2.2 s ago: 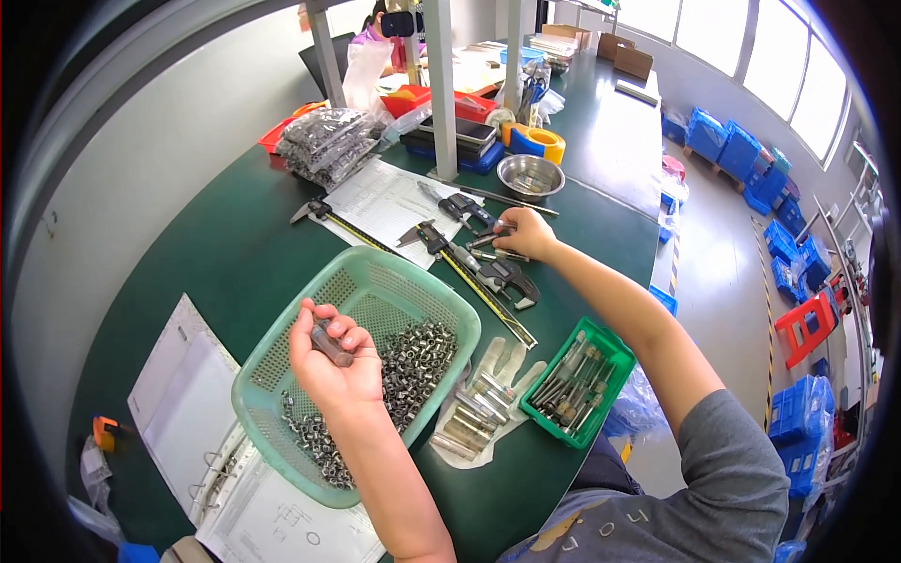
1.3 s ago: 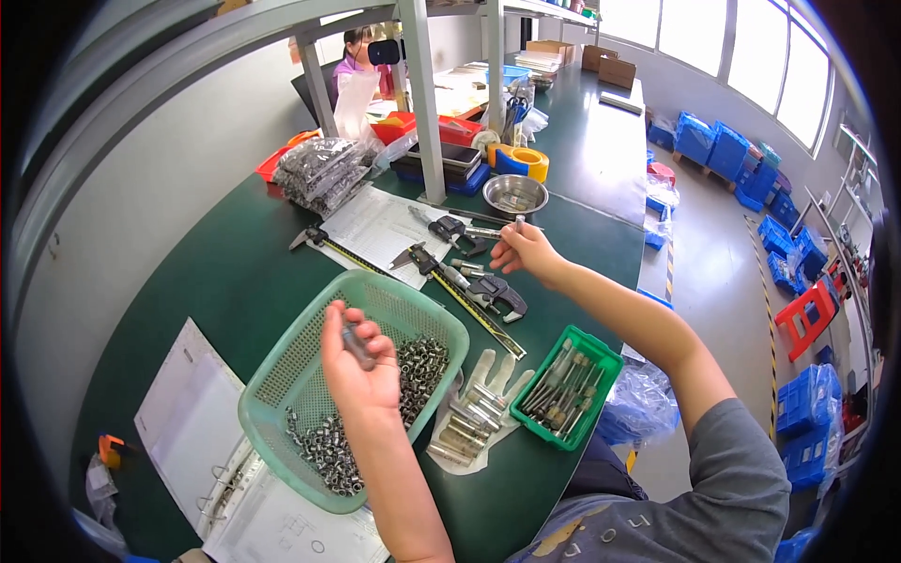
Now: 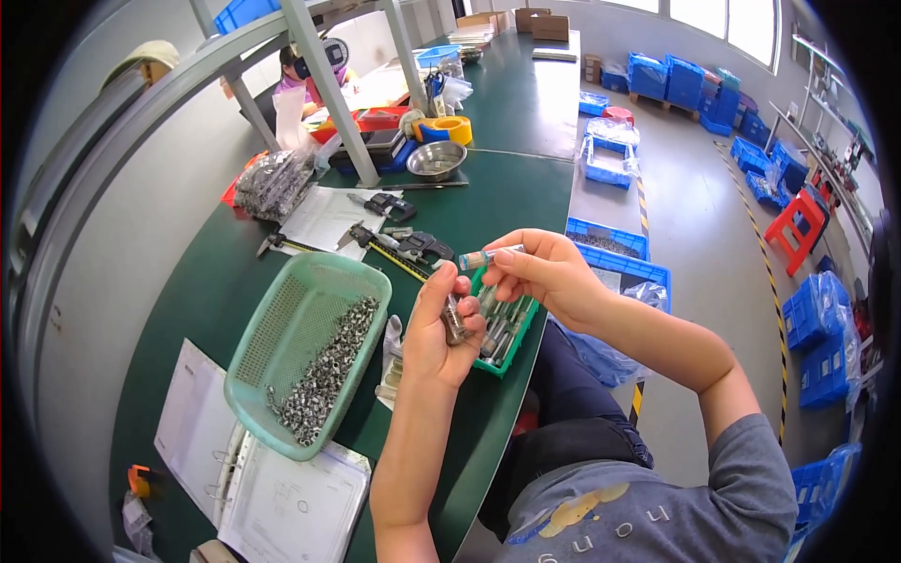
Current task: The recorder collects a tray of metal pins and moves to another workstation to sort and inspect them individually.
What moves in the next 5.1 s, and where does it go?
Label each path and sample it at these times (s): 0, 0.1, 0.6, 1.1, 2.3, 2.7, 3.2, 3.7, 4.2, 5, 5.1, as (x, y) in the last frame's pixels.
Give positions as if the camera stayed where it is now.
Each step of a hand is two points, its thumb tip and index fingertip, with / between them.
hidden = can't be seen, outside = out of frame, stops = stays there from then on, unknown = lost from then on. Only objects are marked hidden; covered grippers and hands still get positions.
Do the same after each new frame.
bunch of clear pin gauge tubes: (452, 318) (453, 319) (450, 322) (425, 312) (455, 265) (460, 264) (429, 312) (412, 303) (442, 290) (461, 297) (463, 296)
clear pin tube with teal band: (489, 256) (483, 260) (471, 284) (431, 278) (473, 216) (458, 229) (438, 270) (412, 291) hidden hidden hidden
left hand: (442, 266)/(447, 276) (441, 266)/(447, 274) (435, 274)/(446, 281) (410, 266)/(423, 272) (422, 228)/(441, 237) (426, 226)/(445, 233) (402, 261)/(428, 265) (388, 266)/(401, 274) (420, 258)/(431, 253) (459, 265)/(466, 256) (460, 264)/(467, 256)
right hand: (501, 256)/(488, 253) (497, 257)/(485, 263) (483, 283)/(480, 298) (432, 286)/(448, 298) (511, 218)/(512, 211) (476, 240)/(485, 252) (448, 302)/(470, 294) (474, 273)/(495, 264) (519, 316)/(510, 311) (523, 247)/(510, 236) (518, 247)/(505, 232)

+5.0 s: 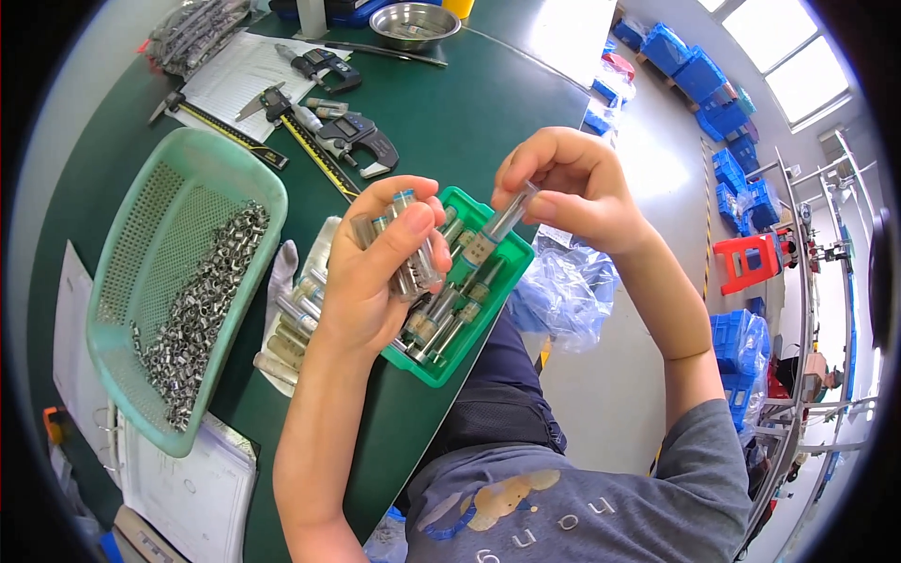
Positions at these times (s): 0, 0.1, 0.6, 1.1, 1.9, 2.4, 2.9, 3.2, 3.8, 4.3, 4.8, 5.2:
bunch of clear pin gauge tubes: (404, 256) (409, 256) (399, 256) (398, 259) (366, 239) (376, 237) (397, 245) (397, 247) (433, 228) (433, 207) (404, 229) (376, 238)
clear pin tube with beige label: (500, 225) (488, 212) (468, 216) (458, 225) (378, 196) (386, 196) hidden hidden hidden hidden hidden hidden
clear pin tube with blue cap: hidden hidden hidden hidden hidden (467, 227) (485, 186) (457, 196) (481, 177) (474, 180) (418, 210) (382, 213)
left hand: (417, 205)/(428, 185) (419, 205)/(429, 185) (401, 200)/(417, 179) (402, 206)/(420, 185) (340, 192)/(359, 157) (355, 190)/(372, 152) (387, 206)/(399, 164) (392, 206)/(406, 164) (407, 192)/(419, 152) (425, 159)/(428, 141) (375, 176)/(392, 153) (342, 184)/(366, 168)
right hand: (533, 208)/(516, 181) (524, 206)/(512, 173) (508, 239)/(510, 236) (489, 260)/(486, 258) (477, 226)/(469, 227) (483, 230)/(478, 224) (492, 203)/(487, 167) (462, 203)/(463, 176) (489, 195)/(485, 162) (500, 203)/(488, 158) (452, 234)/(430, 190) (477, 258)/(458, 243)

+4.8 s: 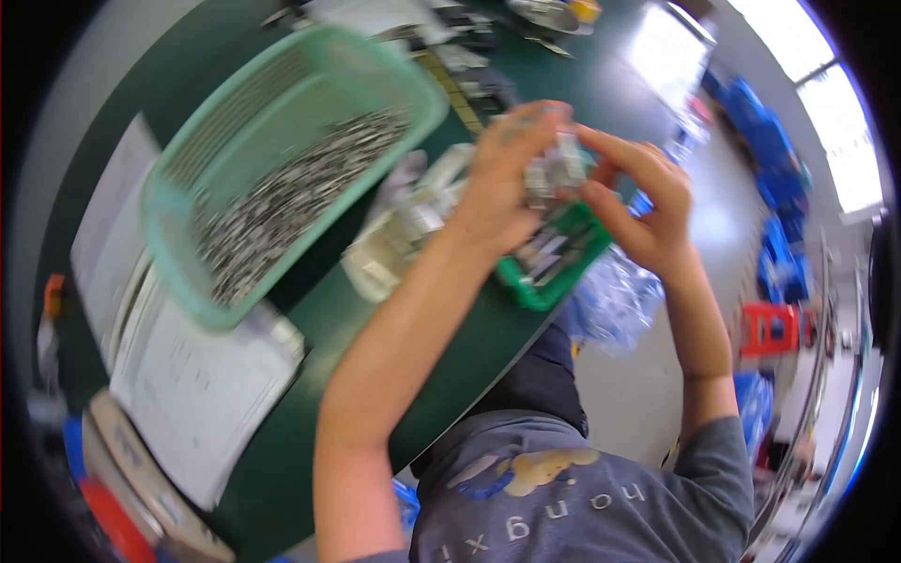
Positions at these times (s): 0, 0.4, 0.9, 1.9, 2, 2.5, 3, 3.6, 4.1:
bunch of clear pin gauge tubes: (549, 172) (533, 167) (530, 169) (529, 171) (528, 170) (530, 172) (530, 169) (530, 171) (536, 175)
clear pin tube with blue cap: (569, 159) (544, 148) (542, 152) (541, 156) (538, 155) (539, 160) (537, 155) (536, 161) (542, 170)
frosted plastic pin tube: (558, 207) (558, 207) (558, 215) (611, 199) (609, 197) (601, 193) (557, 211) stops
left hand: (545, 118)/(554, 108) (523, 111)/(539, 109) (522, 113)/(541, 110) (518, 117)/(536, 114) (515, 117)/(540, 114) (523, 121)/(542, 119) (522, 113)/(542, 114) (517, 114)/(545, 112) (516, 118)/(549, 115)
right hand: (590, 188)/(588, 144) (583, 225)/(574, 206) (588, 224)/(583, 214) (643, 203)/(634, 189) (642, 202)/(634, 188) (629, 198)/(625, 184) (593, 220)/(589, 210) (595, 223)/(609, 215) (603, 245)/(614, 243)

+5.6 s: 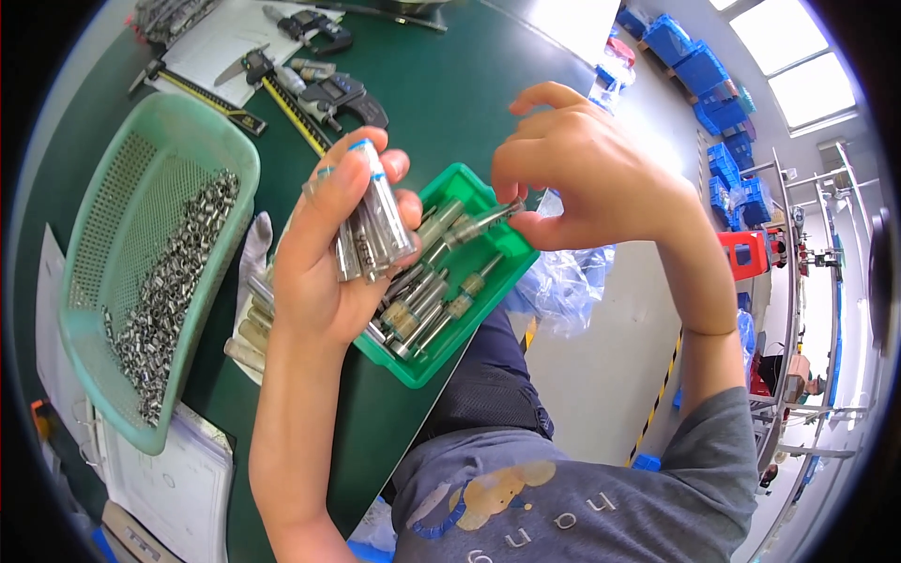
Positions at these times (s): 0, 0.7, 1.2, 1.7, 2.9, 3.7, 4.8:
bunch of clear pin gauge tubes: (369, 218) (370, 229) (362, 229) (96, 253) (65, 281) (75, 237) (84, 198)
clear tube with steel pin: (483, 224) (479, 58) (453, 24) stops
pin tube with tan label: hidden hidden hidden hidden hidden (451, 128) (433, 103)
left hand: (339, 161)/(374, 136) (347, 178)/(372, 153) (336, 185)/(366, 156) (46, 213)/(70, 162) (32, 246)/(44, 206) (36, 225)/(43, 222) (42, 186)/(62, 174)
right hand: (530, 210)/(526, 195) (491, 72)/(499, 69) (487, 48)/(491, 40) (466, 261)/(449, 249) (457, 277)/(458, 274) (470, 152)/(473, 133) (437, 156)/(431, 55)

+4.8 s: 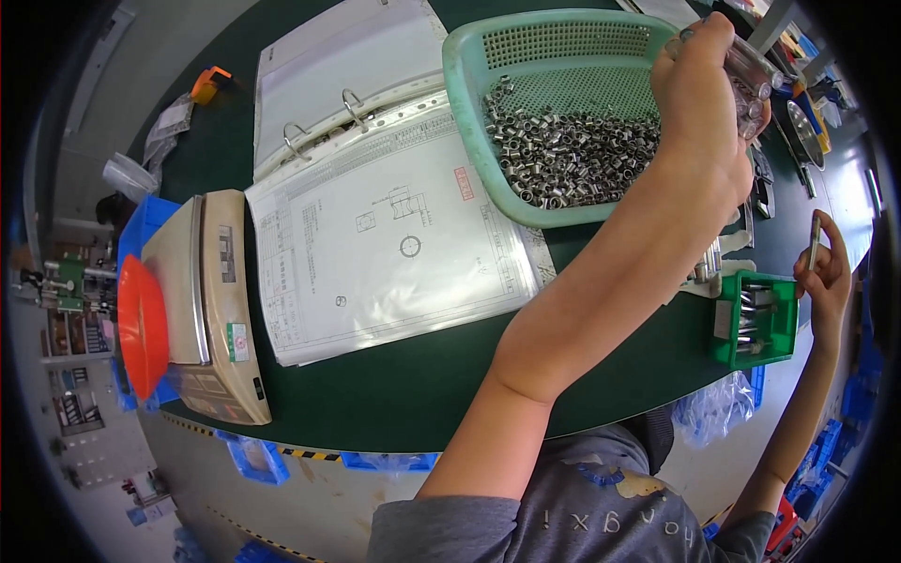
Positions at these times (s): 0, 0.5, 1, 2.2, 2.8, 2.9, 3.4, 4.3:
bunch of clear pin gauge tubes: (742, 82) (672, 67) (616, 37) (626, 59) (618, 46) (612, 42) (581, 22) (568, 24)
pin tube with tan label: (814, 243) (783, 222) (766, 229) stops
pin tube with yellowed cap: (747, 328) (747, 328) (747, 328) (797, 326) hidden hidden hidden hidden
left hand: (719, 20)/(731, 42) (674, 8)/(677, 13) outside (636, 1)/(649, 7) outside outside outside outside
right hand: (802, 269)/(817, 212) (788, 238)/(788, 218) (783, 247)/(781, 231) (804, 333)/(808, 307) (769, 336)/(770, 324) (764, 337)/(764, 326) (747, 355)/(755, 355) (787, 315)/(781, 329)

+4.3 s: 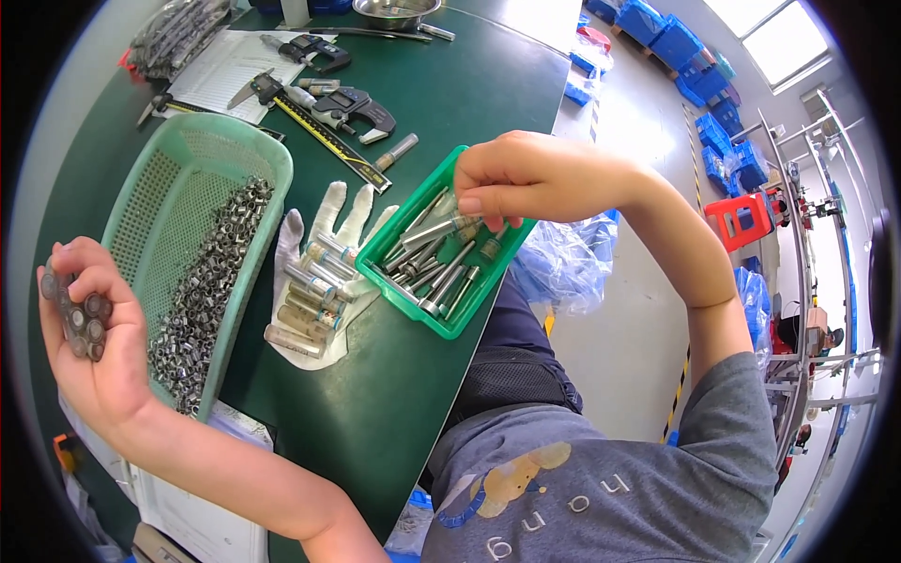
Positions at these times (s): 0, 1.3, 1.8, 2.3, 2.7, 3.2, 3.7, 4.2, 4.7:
bunch of clear pin gauge tubes: (79, 314) (85, 307) (79, 308) (85, 301) (94, 301) (86, 307) (84, 306) (84, 303) (86, 298)
steel pin gauge with taped label: (439, 229) (477, 227) (477, 227) hidden hidden hidden hidden hidden hidden
frosted plastic pin tube: (439, 211) (460, 207) (442, 211) stops
steel pin with dark head: hidden hidden hidden hidden (485, 204) (475, 195) (467, 206) hidden hidden
steel pin with round head: hidden hidden (444, 290) (444, 290) (444, 290) (444, 290) (444, 290) (439, 293) (478, 222)
left hand: (50, 277)/(56, 244) (53, 273)/(61, 238) (51, 274)/(59, 241) (52, 267)/(62, 235) (59, 268)/(69, 235) (53, 276)/(62, 241) (53, 274)/(62, 242) (58, 267)/(66, 239) (60, 261)/(70, 232)
right hand: (467, 205)/(490, 211) (506, 197)/(495, 183) (491, 204)/(484, 198) (432, 261)/(424, 246) (522, 211)/(512, 187) (504, 197)/(493, 181) (494, 196)/(483, 186) (467, 277)/(458, 268) (487, 233)/(478, 221)

